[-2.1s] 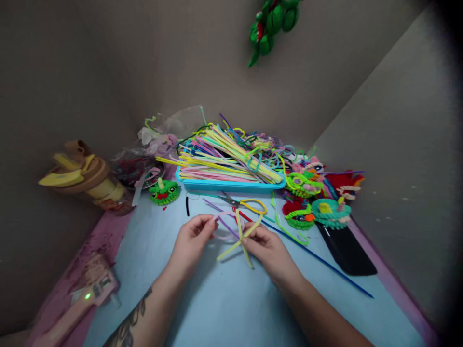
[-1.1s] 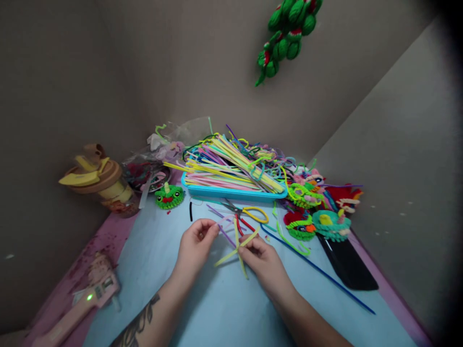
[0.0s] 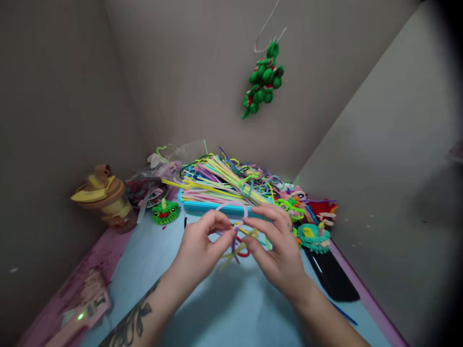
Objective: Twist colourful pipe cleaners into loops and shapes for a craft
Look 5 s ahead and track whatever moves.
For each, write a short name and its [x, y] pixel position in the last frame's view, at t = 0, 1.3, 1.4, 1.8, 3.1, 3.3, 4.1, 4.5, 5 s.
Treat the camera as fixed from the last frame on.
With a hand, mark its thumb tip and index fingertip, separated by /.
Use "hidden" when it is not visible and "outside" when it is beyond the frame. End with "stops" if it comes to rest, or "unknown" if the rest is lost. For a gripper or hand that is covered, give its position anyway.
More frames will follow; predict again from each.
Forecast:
pink, yellow and purple pipe cleaner loop frame: [233, 234] [235, 204] [235, 206] [235, 203] [236, 206] [235, 206] [234, 207] [238, 206] [235, 200]
left hand: [234, 231]/[230, 230] [233, 208]/[232, 209] [233, 209]/[232, 210] [232, 207]/[232, 208] [234, 208]/[234, 208] [234, 209]/[233, 206] [231, 208]/[234, 207] [227, 192]/[220, 188] [221, 188]/[212, 185]
right hand: [248, 237]/[244, 225] [242, 209]/[235, 205] [241, 208]/[234, 207] [242, 208]/[237, 206] [241, 206]/[239, 206] [240, 207]/[239, 206] [238, 209]/[235, 213] [263, 194]/[260, 184] [238, 203]/[239, 209]

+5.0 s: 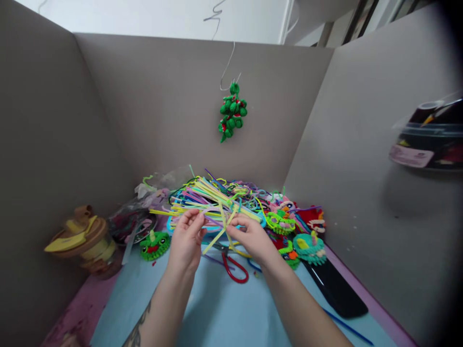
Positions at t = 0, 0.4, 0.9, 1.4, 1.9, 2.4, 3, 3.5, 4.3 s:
pink, yellow and purple pipe cleaner loop frame: [221, 225] [222, 225] [227, 235] [225, 235] [225, 235] [223, 234] [224, 244] [223, 237] [225, 234]
left hand: [206, 215]/[198, 211] [205, 212]/[213, 216] [212, 222]/[212, 231] [209, 220]/[212, 221] [212, 219]/[215, 222] [213, 219]/[215, 225] [222, 227]/[226, 234] [224, 232]/[230, 231] [226, 238]/[230, 238]
right hand: [225, 226]/[227, 233] [230, 227]/[232, 233] [233, 235]/[235, 242] [233, 234]/[232, 238] [232, 233]/[232, 240] [227, 237]/[227, 242] [232, 232]/[218, 225] [233, 233]/[220, 227] [233, 232]/[227, 234]

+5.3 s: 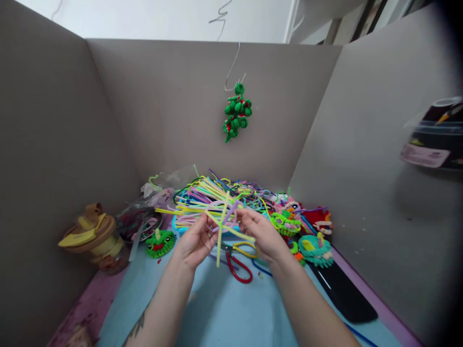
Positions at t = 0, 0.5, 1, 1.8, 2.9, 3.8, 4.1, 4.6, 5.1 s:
pink, yellow and purple pipe cleaner loop frame: [224, 223] [231, 233] [227, 238] [225, 238] [226, 250] [222, 246] [225, 245] [228, 248] [232, 257]
left hand: [207, 215]/[209, 215] [216, 218]/[222, 219] [222, 222]/[222, 232] [223, 222]/[223, 232] [225, 228]/[223, 233] [219, 231]/[217, 239] [222, 231]/[222, 238] [226, 229]/[225, 236] [229, 234]/[225, 243]
right hand: [242, 212]/[234, 214] [240, 218]/[241, 220] [237, 224]/[235, 223] [228, 235]/[223, 237] [220, 233]/[225, 238] [226, 233]/[218, 227] [226, 233]/[221, 233] [229, 232]/[226, 226] [231, 233]/[229, 236]

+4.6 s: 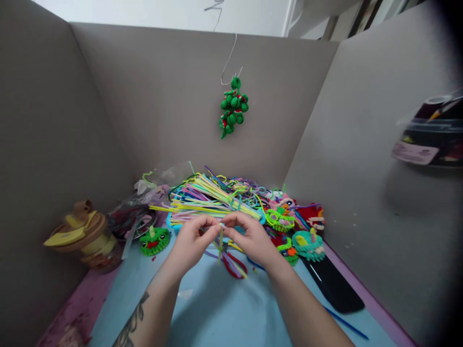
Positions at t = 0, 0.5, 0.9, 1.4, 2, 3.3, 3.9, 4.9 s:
pink, yellow and purple pipe cleaner loop frame: [223, 246] [227, 254] [226, 257] [222, 256] [223, 255] [226, 234] [216, 228] [219, 228]
left hand: [222, 226]/[220, 234] [224, 231]/[220, 240] [225, 233]/[223, 244] [221, 234]/[223, 240] [222, 232]/[224, 230] [214, 219]/[219, 225] [208, 214]/[206, 223] [212, 215]/[216, 217]
right hand: [224, 230]/[221, 224] [226, 231]/[224, 233] [227, 231]/[226, 238] [221, 235]/[226, 237] [225, 232]/[227, 236] [233, 215]/[236, 217] [226, 246]/[223, 227] [225, 229]/[223, 234]

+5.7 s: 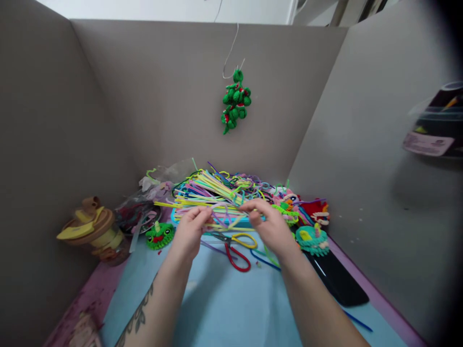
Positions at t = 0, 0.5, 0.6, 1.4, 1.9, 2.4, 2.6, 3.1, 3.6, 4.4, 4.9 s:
pink, yellow and purple pipe cleaner loop frame: [226, 220] [233, 239] [233, 239] [231, 241] [228, 241] [227, 239] [226, 239] [213, 216] [217, 215] [221, 217] [224, 213]
left hand: [213, 209]/[212, 218] [228, 220]/[223, 231] [229, 222]/[223, 233] [228, 225]/[232, 229] [228, 225]/[227, 229] [224, 225]/[222, 227] [224, 224]/[222, 224] [205, 206]/[204, 212] [209, 207]/[207, 211] [216, 211]/[220, 215] [222, 212]/[227, 216]
right hand: [247, 213]/[240, 214] [231, 221]/[224, 220] [230, 223]/[223, 221] [230, 222]/[225, 220] [229, 224]/[226, 224] [229, 224]/[227, 226] [227, 223]/[227, 227] [244, 211]/[237, 210] [231, 219]/[226, 206] [229, 223]/[224, 225] [229, 222]/[225, 222]

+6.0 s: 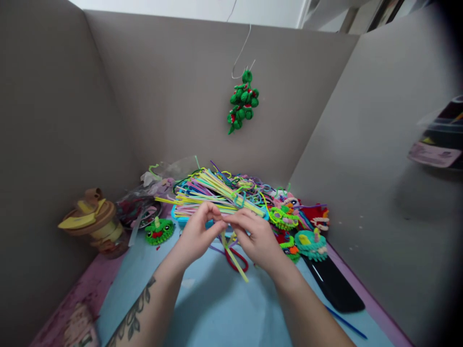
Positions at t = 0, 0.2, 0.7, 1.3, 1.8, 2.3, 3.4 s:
left hand: [225, 222]/[219, 217] [224, 221]/[220, 220] [227, 220]/[219, 219] [228, 222]/[221, 225] [228, 223]/[226, 223] [228, 220]/[226, 214] [225, 217]/[228, 228]
right hand: [235, 226]/[220, 221] [236, 225]/[222, 219] [237, 224]/[225, 219] [239, 226]/[226, 223] [242, 224]/[231, 225] [239, 223]/[225, 220] [230, 217]/[232, 226]

